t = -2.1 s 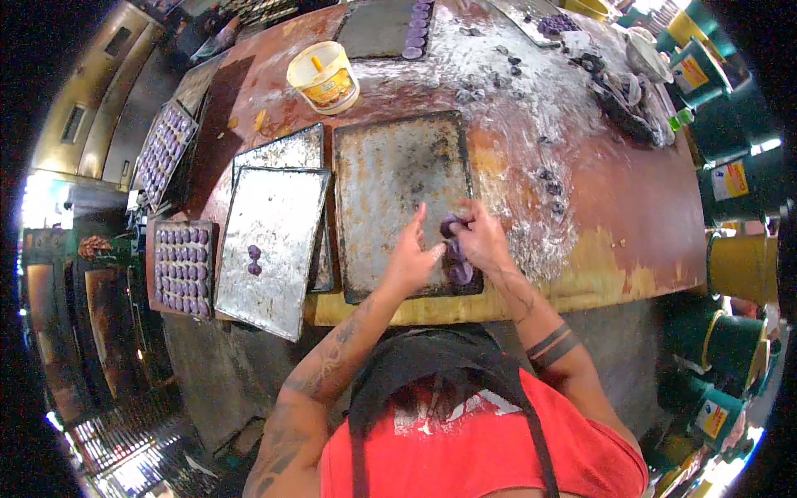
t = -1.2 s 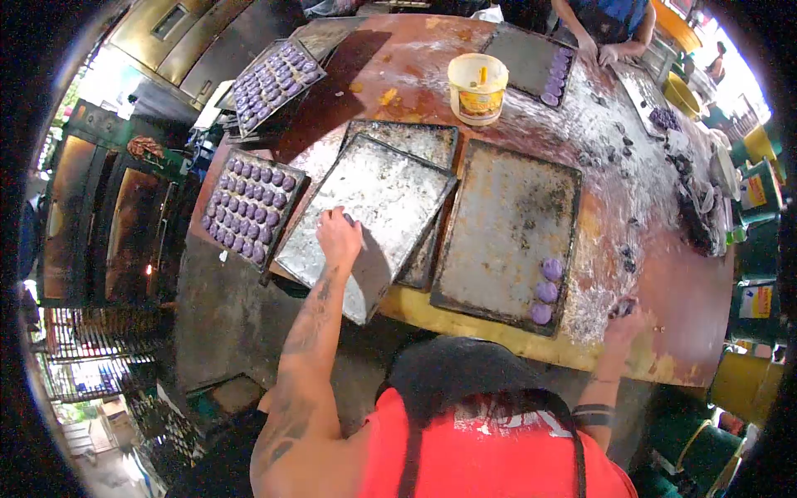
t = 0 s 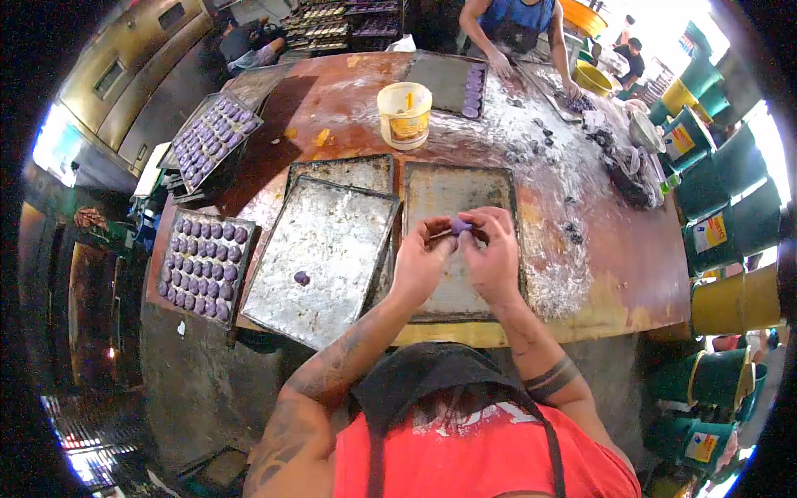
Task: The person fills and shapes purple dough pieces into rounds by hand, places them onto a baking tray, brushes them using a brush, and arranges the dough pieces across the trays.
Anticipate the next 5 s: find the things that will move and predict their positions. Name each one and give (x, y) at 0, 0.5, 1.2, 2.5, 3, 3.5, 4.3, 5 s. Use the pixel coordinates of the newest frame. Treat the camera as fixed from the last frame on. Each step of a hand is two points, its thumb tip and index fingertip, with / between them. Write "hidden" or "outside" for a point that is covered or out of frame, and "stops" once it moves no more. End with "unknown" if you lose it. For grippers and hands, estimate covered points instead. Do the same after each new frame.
purple dough round: (460, 225) (541, 245) (511, 243) hidden hidden hidden (506, 241) (506, 241)
purple dough round: (301, 278) (301, 278) (301, 278) (474, 239) (496, 225) (508, 242) (484, 301) (485, 302)
left hand: (453, 237)/(451, 224) (525, 257)/(521, 247) (478, 294)/(469, 281) (473, 241)/(472, 231) (489, 235)/(484, 222) (507, 244)/(510, 235) (444, 296)/(443, 282) (459, 284)/(441, 257)
right hand: (468, 233)/(467, 216) (511, 254)/(518, 238) (498, 260)/(500, 239) (478, 248)/(478, 229) (505, 220)/(503, 211) (496, 249)/(502, 231) (483, 324)/(485, 298) (554, 257)/(546, 256)

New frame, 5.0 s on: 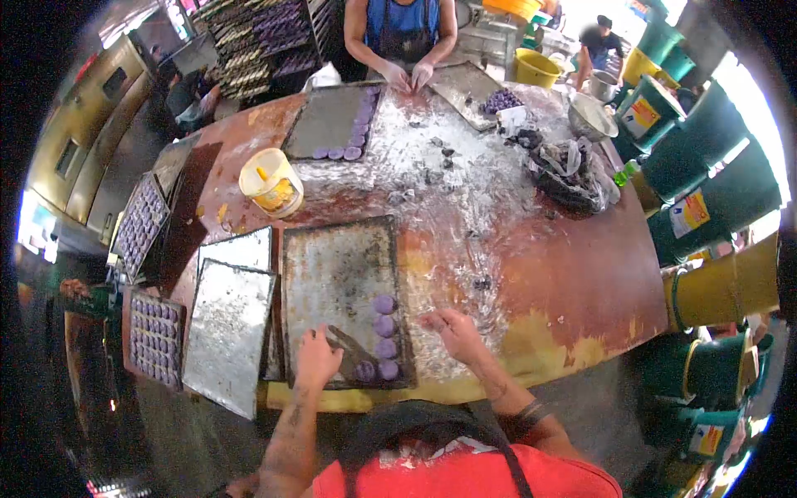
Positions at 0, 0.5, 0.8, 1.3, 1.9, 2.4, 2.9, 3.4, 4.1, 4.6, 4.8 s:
bunch of purple dough pieces: (502, 102) (502, 102) (502, 102) (502, 102) (503, 100) (524, 97) (415, 258) (299, 333) (227, 333) stops
white plastic scraper: (513, 120) (513, 120) (515, 115) (524, 147) stops
left hand: (340, 353)/(321, 328) (345, 352)/(323, 329) (340, 359)/(322, 332) (343, 365)/(320, 337) (345, 368)/(313, 337) (347, 358)/(323, 335) (384, 257)/(394, 252) (276, 332)/(280, 327) (215, 358)/(217, 359) (207, 365)/(202, 353) (219, 365)/(218, 354)
right hand: (431, 321)/(428, 318) (464, 209)/(462, 194) (482, 131)/(485, 118) (505, 129)/(517, 134) (483, 111)/(489, 100) (535, 89)/(525, 85) (436, 236)/(411, 236) (301, 328)/(293, 316) (227, 316)/(221, 302) (233, 340)/(226, 328) (252, 339)/(238, 316)

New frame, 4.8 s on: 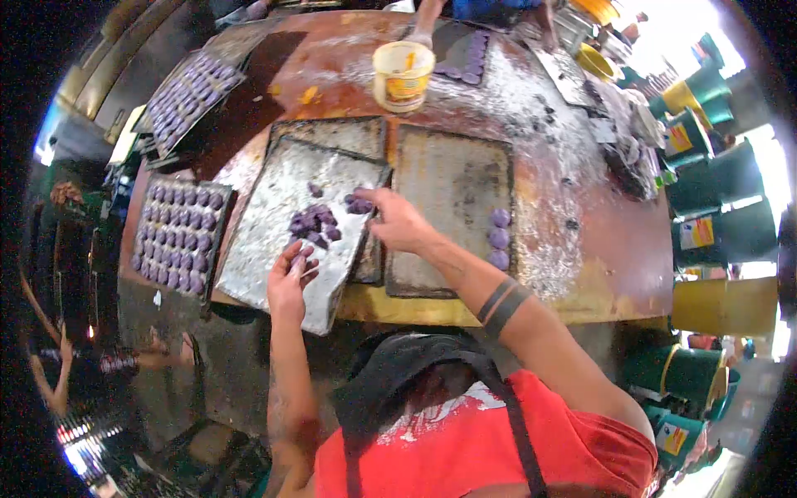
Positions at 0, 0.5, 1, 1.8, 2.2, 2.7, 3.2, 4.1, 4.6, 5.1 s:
purple dough round: (299, 259) (410, 245) (485, 228) (508, 201) (514, 232) (479, 256) stops
purple dough round: hidden hidden hidden hidden hidden hidden (371, 206) (468, 219) (497, 207) (510, 231)
left hand: (302, 258)/(299, 244) (424, 250)/(420, 242) (484, 226)/(485, 218) (501, 206)/(500, 197) (520, 231)/(520, 224) (462, 249)/(447, 219) (384, 215)/(383, 210) (468, 220)/(465, 208) (492, 212)/(491, 197) (528, 227)/(524, 215)
right hand: (375, 224)/(357, 195) (571, 233)/(573, 223) (499, 230)/(499, 219) (512, 217)/(517, 196) (503, 240)/(513, 218) (491, 255)/(489, 247) (552, 226)/(558, 210) (475, 226)/(477, 208) (508, 213)/(506, 202) (499, 248)/(505, 220)

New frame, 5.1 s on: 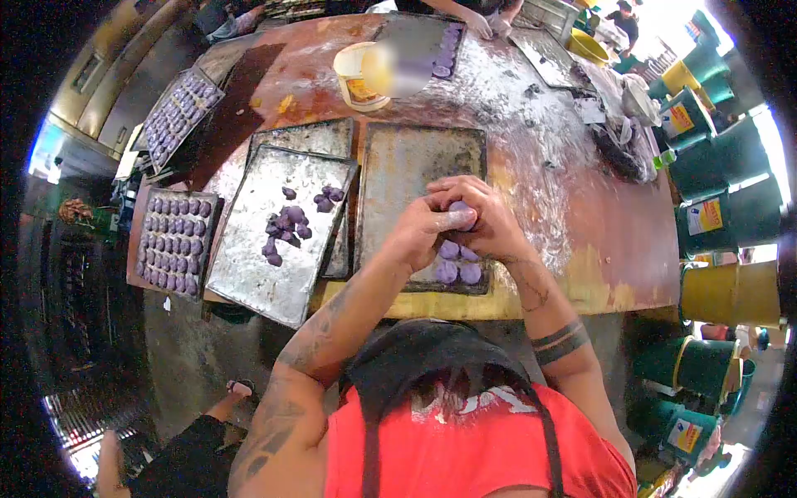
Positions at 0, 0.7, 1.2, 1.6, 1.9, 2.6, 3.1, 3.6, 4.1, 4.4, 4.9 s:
purple dough round: (460, 215) (450, 225) stops
purple dough round: hidden hidden hidden (315, 182) (336, 192) (428, 190) (417, 190) (425, 214) (421, 271) stops
left hand: (472, 208)/(472, 197) (415, 228)/(404, 204) (357, 212)/(357, 208) (329, 178)/(326, 170) (339, 190)/(331, 183) (413, 191)/(415, 181) (409, 187)/(410, 177) (420, 224)/(415, 208) (375, 252)/(361, 233) (337, 194)/(335, 185) (320, 202)/(317, 194)
right hand: (444, 234)/(447, 204) (452, 230)/(453, 210) (540, 166)/(542, 162) (510, 212)/(506, 209) (426, 199)/(428, 184) (427, 189)/(424, 182) (420, 209)/(416, 173) (419, 224)/(425, 212) (430, 296)/(419, 275) (467, 202)/(464, 200) (518, 168)/(528, 155)

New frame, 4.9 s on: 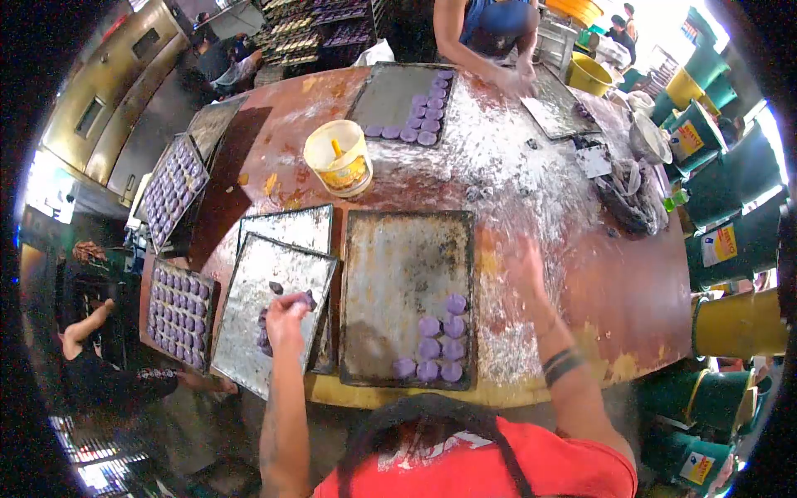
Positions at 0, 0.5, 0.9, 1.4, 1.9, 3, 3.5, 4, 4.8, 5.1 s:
purple dough round: (305, 300) (330, 358) (338, 356) (400, 330) (400, 330) (375, 339) (395, 345) stops
purple dough round: hidden hidden hidden hidden hidden hidden hidden (301, 305) (324, 350) (308, 365)
left hand: (301, 307)/(298, 298) (333, 361)/(328, 351) (345, 361)/(338, 350) (403, 329)/(401, 317) (398, 337)/(398, 319) (373, 341)/(374, 329) (374, 358)/(365, 336) (308, 302)/(303, 297) (328, 336)/(331, 325) (325, 356)/(322, 347)
right hand: (509, 252)/(521, 235) (432, 191)/(431, 180) (505, 253)/(504, 238) (464, 307)/(464, 297) (412, 339)/(409, 325) (382, 351)/(384, 337) (402, 366)/(392, 351) (528, 299)/(531, 287) (364, 341)/(363, 320) (387, 313)/(393, 298)

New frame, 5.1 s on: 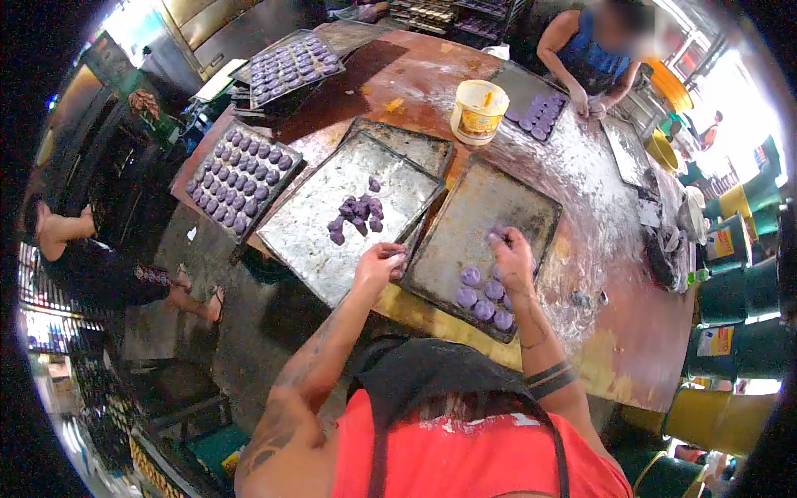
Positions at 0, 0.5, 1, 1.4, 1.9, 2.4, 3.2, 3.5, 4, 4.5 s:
purple dough round: (398, 254) (433, 252) (483, 243) (492, 227) (502, 241) (482, 259) (485, 259) (485, 259) (485, 259) hidden
purple dough round: hidden (395, 216) (395, 216) (395, 216) (395, 216) (395, 216) (470, 223) (492, 238) (510, 234) (512, 251)
left hand: (407, 258)/(405, 250) (428, 259)/(427, 250) (475, 244)/(477, 237) (482, 229)/(481, 222) (494, 242)/(498, 235) (441, 262)/(442, 244) (464, 223)/(469, 215) (493, 240)/(493, 228) (502, 235)/(502, 224) (518, 254)/(517, 244)
right hand: (488, 238)/(492, 231) (441, 254)/(440, 239) (480, 249)/(480, 237) (496, 242)/(496, 231) (491, 247)/(498, 235) (481, 268)/(488, 247) (517, 256)/(523, 241) (496, 247)/(499, 231) (519, 232)/(522, 221) (496, 261)/(504, 240)

